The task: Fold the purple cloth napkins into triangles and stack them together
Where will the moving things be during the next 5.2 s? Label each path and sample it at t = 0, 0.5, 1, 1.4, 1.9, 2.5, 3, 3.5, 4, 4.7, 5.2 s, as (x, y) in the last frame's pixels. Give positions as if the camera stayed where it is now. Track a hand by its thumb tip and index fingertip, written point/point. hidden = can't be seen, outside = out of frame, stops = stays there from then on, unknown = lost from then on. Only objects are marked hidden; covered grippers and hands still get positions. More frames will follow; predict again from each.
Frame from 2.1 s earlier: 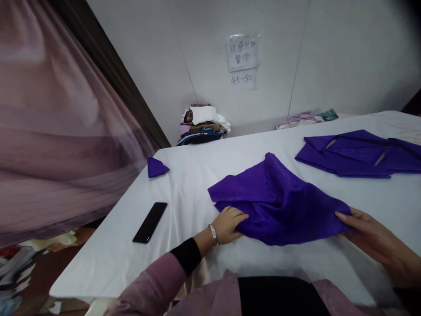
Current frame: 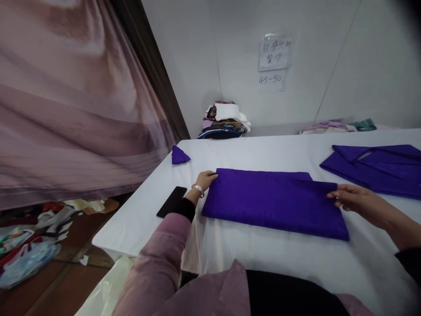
purple cloth napkin: (273, 202) (264, 196) (260, 196) (259, 197) (260, 195) (262, 195) (266, 197) (273, 197) (273, 198) (262, 191) (262, 192)
left hand: (218, 176)/(218, 177) (220, 172)/(221, 174) (218, 176)/(218, 173) (218, 176)/(217, 173) (217, 176)/(217, 173) (219, 172)/(219, 171) (218, 173)/(218, 170) (217, 174)/(217, 170) (215, 174)/(215, 170) (249, 204)/(244, 191) (251, 204)/(246, 190)
right hand: (332, 194)/(333, 192) (308, 184)/(309, 186) (301, 188)/(303, 191) (303, 184)/(301, 182) (303, 185)/(304, 186) (307, 174)/(306, 171) (304, 174)/(305, 171) (304, 174)/(305, 173) (303, 173)/(304, 172) (254, 218)/(255, 198) (305, 224)/(307, 204)

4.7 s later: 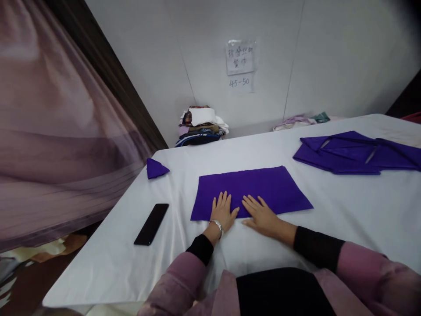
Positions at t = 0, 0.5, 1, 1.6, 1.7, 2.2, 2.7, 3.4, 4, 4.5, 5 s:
left hand: (237, 208)/(231, 196) (239, 208)/(232, 194) (243, 205)/(236, 192) (239, 195)/(233, 186) (237, 190)/(231, 182) (215, 184)/(206, 180) (226, 197)/(217, 188) (226, 182)/(220, 176) (238, 199)/(232, 187) (201, 206)/(190, 197) (199, 208)/(196, 209)
right hand: (244, 222)/(242, 201) (290, 217)/(289, 197) (237, 193)/(240, 181) (260, 188)/(262, 175) (250, 194)/(251, 180) (246, 197)/(247, 184) (246, 196)/(247, 183) (247, 181)/(249, 172) (250, 205)/(251, 189) (295, 204)/(295, 189) (262, 216)/(257, 199)

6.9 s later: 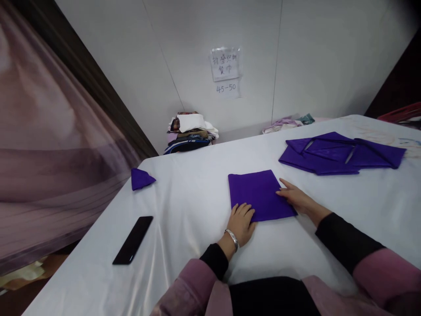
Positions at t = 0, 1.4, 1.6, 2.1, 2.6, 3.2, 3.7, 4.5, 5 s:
left hand: (255, 223)/(257, 211) (254, 216)/(247, 201) (252, 197)/(246, 186) unknown
right hand: (276, 193)/(279, 180) (257, 210)/(252, 196) (257, 210)/(253, 196) (258, 211)/(253, 196) (237, 234)/(230, 214) (254, 244)/(245, 219) (269, 224)/(261, 204) (227, 188)/(224, 179) (234, 193)/(230, 183)

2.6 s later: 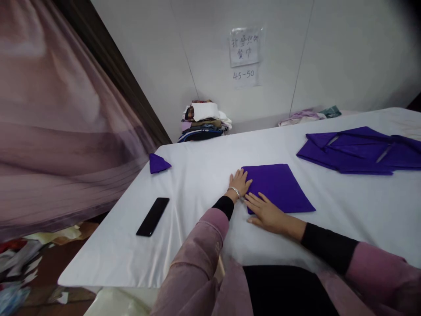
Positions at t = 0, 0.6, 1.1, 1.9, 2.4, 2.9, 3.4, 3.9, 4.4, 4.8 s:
purple cloth napkin: (274, 188) (274, 187) (271, 187) (270, 193) (269, 193) (271, 191) (271, 189) (249, 193) (255, 199) (253, 202)
left hand: (252, 179)/(248, 172) (255, 187)/(251, 176) (261, 196)/(257, 184) (260, 197)/(250, 184) (259, 196)/(249, 184) (267, 207)/(258, 191) (260, 213)/(263, 211) (213, 188)/(220, 185) (285, 240)/(277, 209) (267, 222)/(271, 221)
right hand: (248, 223)/(242, 203) (265, 233)/(257, 209) (281, 216)/(274, 196) (239, 178)/(236, 169) (246, 183)/(242, 173) (261, 183)/(257, 172) (283, 168)/(280, 164) (281, 192)/(284, 192) (288, 217)/(288, 216) (289, 216)/(281, 201)

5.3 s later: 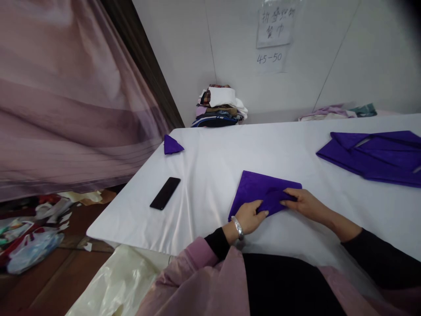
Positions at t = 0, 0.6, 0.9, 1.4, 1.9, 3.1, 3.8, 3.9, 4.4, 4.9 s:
purple cloth napkin: (263, 193) (269, 208) (270, 213) (270, 214) (267, 213) (266, 193) (270, 197) (270, 198) (267, 196) (268, 190)
left hand: (268, 212)/(269, 210) (246, 199)/(245, 193) (248, 203)/(243, 188) (244, 190)/(241, 180) (258, 184)/(251, 172) (244, 173)/(243, 165) (256, 193)/(244, 179) (256, 193)/(244, 179) (250, 210)/(241, 192) (254, 208)/(260, 206)
right hand: (281, 202)/(280, 202) (302, 224)/(293, 224) (270, 205)/(261, 192) (245, 191)/(244, 177) (253, 192)/(255, 177) (288, 174)/(288, 176) (245, 175)/(243, 166) (245, 175)/(243, 166) (247, 172)/(244, 164) (300, 196)/(286, 189)

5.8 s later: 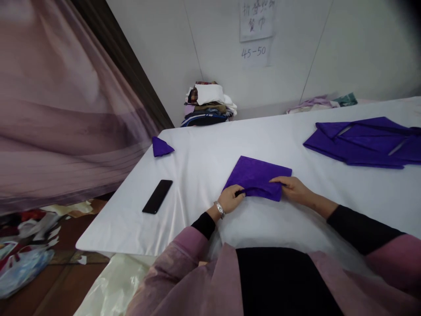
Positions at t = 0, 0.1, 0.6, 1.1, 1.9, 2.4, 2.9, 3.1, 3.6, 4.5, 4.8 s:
purple cloth napkin: (257, 178) (255, 177) (249, 176) (248, 174) (247, 174) (247, 175) (245, 176) (245, 175) (243, 175) (247, 173) (247, 172)
left hand: (245, 195)/(247, 190) (247, 197)/(246, 184) (234, 186)/(231, 175) (228, 187)/(223, 176) (225, 191)/(223, 180) (223, 193)/(224, 183) (223, 190)/(223, 183) (223, 191)/(223, 183) (221, 192)/(223, 182) (252, 176)/(245, 166) (251, 176)/(243, 167)
right hand: (278, 186)/(267, 183) (272, 178)/(263, 177) (256, 167)/(259, 169) (252, 163)/(255, 163) (251, 162)/(254, 161) (250, 162)/(254, 160) (248, 163)/(252, 161) (248, 163)/(251, 161) (246, 163)/(249, 160) (247, 163)/(251, 159) (264, 164)/(267, 160)

